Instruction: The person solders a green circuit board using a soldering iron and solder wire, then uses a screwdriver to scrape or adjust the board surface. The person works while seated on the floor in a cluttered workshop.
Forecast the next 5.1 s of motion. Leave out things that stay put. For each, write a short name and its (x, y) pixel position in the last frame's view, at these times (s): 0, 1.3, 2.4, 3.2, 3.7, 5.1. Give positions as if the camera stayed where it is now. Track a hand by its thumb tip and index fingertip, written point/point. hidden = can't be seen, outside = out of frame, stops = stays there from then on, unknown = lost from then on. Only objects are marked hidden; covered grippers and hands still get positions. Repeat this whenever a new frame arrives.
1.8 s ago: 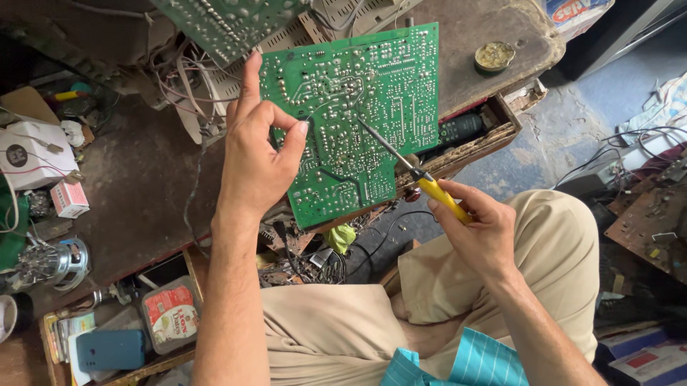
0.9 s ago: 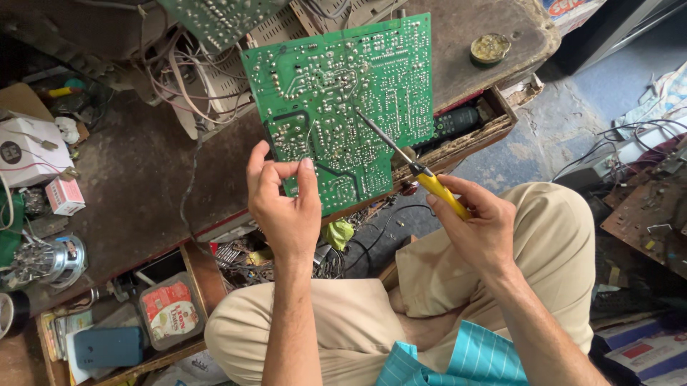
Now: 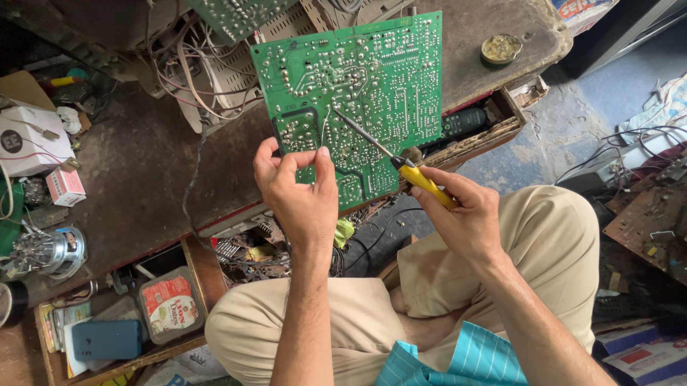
green circuit board: (352, 106) (317, 110) (301, 104) stops
yellow-handled soldering iron: (400, 163) (363, 163) (350, 153) (352, 152) (352, 156) (368, 142)
piece of solder wire: (324, 129) (289, 135) (277, 126) stops
left hand: (325, 151)/(316, 160) (292, 158)/(285, 165) (281, 150)/(273, 155) stops
right hand: (416, 192)/(423, 168) (378, 189)/(382, 167) (367, 178)/(369, 156) (370, 176)/(372, 154) (371, 181)/(372, 159) (385, 170)/(391, 148)

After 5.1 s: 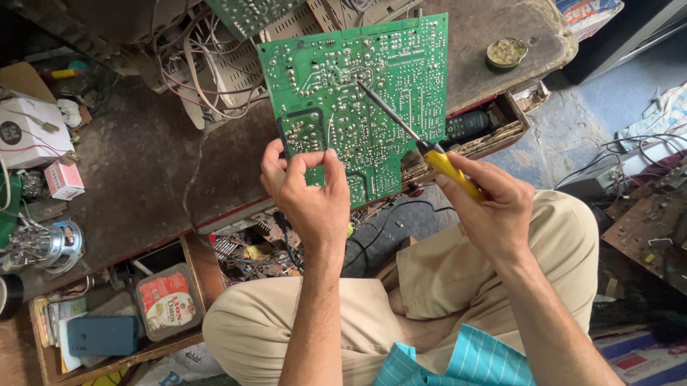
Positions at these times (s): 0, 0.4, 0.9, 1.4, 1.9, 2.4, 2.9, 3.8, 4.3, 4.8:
green circuit board: (357, 105) (362, 108) (372, 109) (371, 111) (374, 112) (376, 117) (378, 117) (377, 119) (375, 120) (367, 115)
yellow-handled soldering iron: (426, 148) (425, 168) (424, 157) (412, 156) (410, 155) (410, 159) (407, 162) (407, 162) (409, 163) (409, 151)
piece of solder wire: (330, 131) (331, 134) (337, 108) (341, 114) (345, 116) (341, 121) (349, 123) (349, 124) (346, 124) (337, 121)
left hand: (332, 154)/(323, 159) (332, 158)/(324, 165) (334, 130)/(325, 138) (342, 138)/(334, 145) (345, 140)/(338, 146) (340, 145)/(335, 153) (347, 148)/(342, 154) (349, 148)/(345, 154) (344, 148)/(340, 154) (337, 146)/(333, 153)
right hand: (442, 179)/(452, 156) (442, 196)/(447, 173) (438, 185)/(445, 162) (429, 184)/(434, 160) (427, 183)/(432, 161) (426, 188)/(431, 168) (422, 191)/(428, 170) (422, 190)/(428, 169) (424, 190)/(430, 170) (429, 177)/(430, 157)

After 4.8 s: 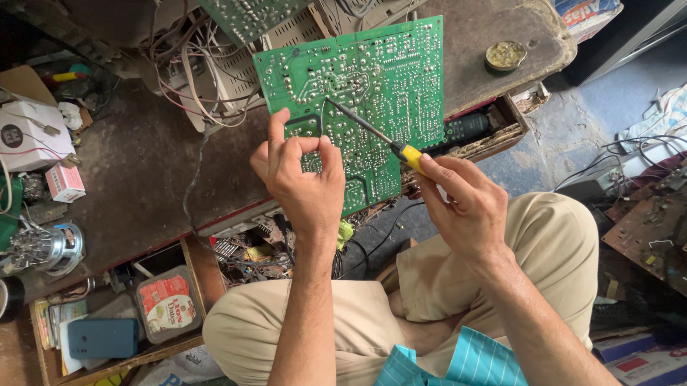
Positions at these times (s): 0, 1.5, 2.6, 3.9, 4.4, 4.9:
green circuit board: (354, 110) (185, 27) outside (159, 68) (153, 71) (162, 70)
yellow-handled soldering iron: (398, 148) (240, 99) (22, 94) (206, 148) (206, 151) (215, 151)
piece of solder wire: (322, 117) (84, 30) outside (47, 89) (42, 95) (49, 96)
left hand: (323, 144)/(318, 151) (96, 78)/(73, 82) outside (62, 130)/(32, 140) (53, 133)/(26, 141) (60, 136)/(36, 142)
right hand: (420, 175)/(421, 154) (266, 148)/(275, 108) (72, 161)/(69, 85) (234, 194)/(237, 157) (236, 194)/(237, 159) (245, 194)/(247, 160)

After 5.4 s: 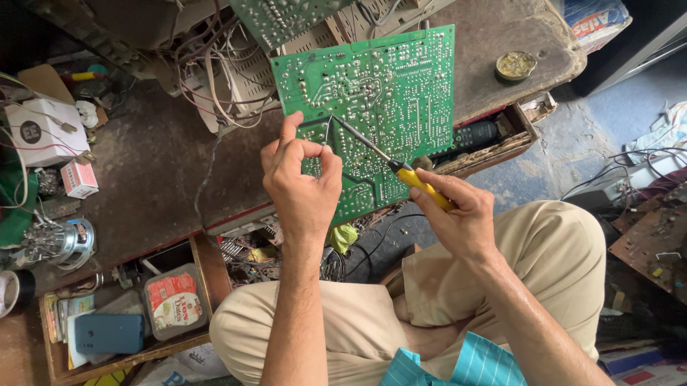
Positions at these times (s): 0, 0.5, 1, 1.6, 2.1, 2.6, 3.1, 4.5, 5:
green circuit board: (367, 117) (366, 120) (366, 119) (362, 127) (359, 136) (355, 135) (353, 133) (357, 134) (359, 136)
yellow-handled soldering iron: (396, 166) (395, 169) (398, 167) (404, 170) (413, 180) (414, 179) (417, 180) (420, 124) (412, 92)
piece of solder wire: (327, 131) (325, 132) (315, 129) (294, 134) (269, 142) (278, 125) (278, 128) (308, 135) (311, 140)
left hand: (326, 152)/(318, 157) (323, 153)/(316, 158) (314, 150)/(304, 158) (294, 155)/(290, 158) (257, 165)/(257, 169) (269, 139)/(265, 140) (267, 145)/(262, 146) (302, 153)/(293, 159) (306, 156)/(295, 162)
right hand: (414, 194)/(419, 172) (414, 195)/(418, 174) (416, 193)/(421, 173) (421, 196)/(426, 176) (429, 208)/(435, 188) (431, 208)/(437, 187) (432, 208)/(439, 187) (454, 139)/(450, 120) (444, 100)/(448, 78)

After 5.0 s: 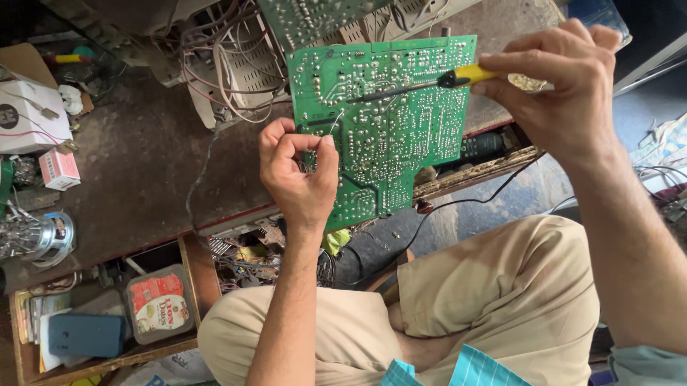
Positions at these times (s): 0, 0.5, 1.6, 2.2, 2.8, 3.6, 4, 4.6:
yellow-handled soldering iron: (449, 79) (441, 75) (435, 70) (428, 57) (427, 52) (420, 133) (430, 157) (396, 178)
right hand: (481, 90)/(490, 67) (477, 85)/(483, 63) (468, 75)/(471, 54) (464, 53)/(458, 30) (461, 46)/(458, 29) (438, 148)/(449, 130) (441, 185)/(447, 166) (412, 212)/(417, 186)

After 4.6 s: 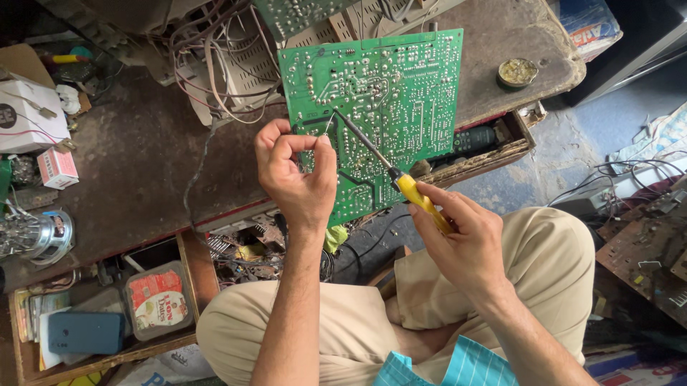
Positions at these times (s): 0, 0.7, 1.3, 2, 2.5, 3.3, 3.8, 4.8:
right hand: (415, 211)/(420, 184) (413, 209)/(420, 184) (415, 199)/(420, 179) (410, 189)/(401, 176) (412, 190)/(408, 174) (414, 196)/(417, 175) (407, 206)/(415, 183) (410, 200)/(413, 180)

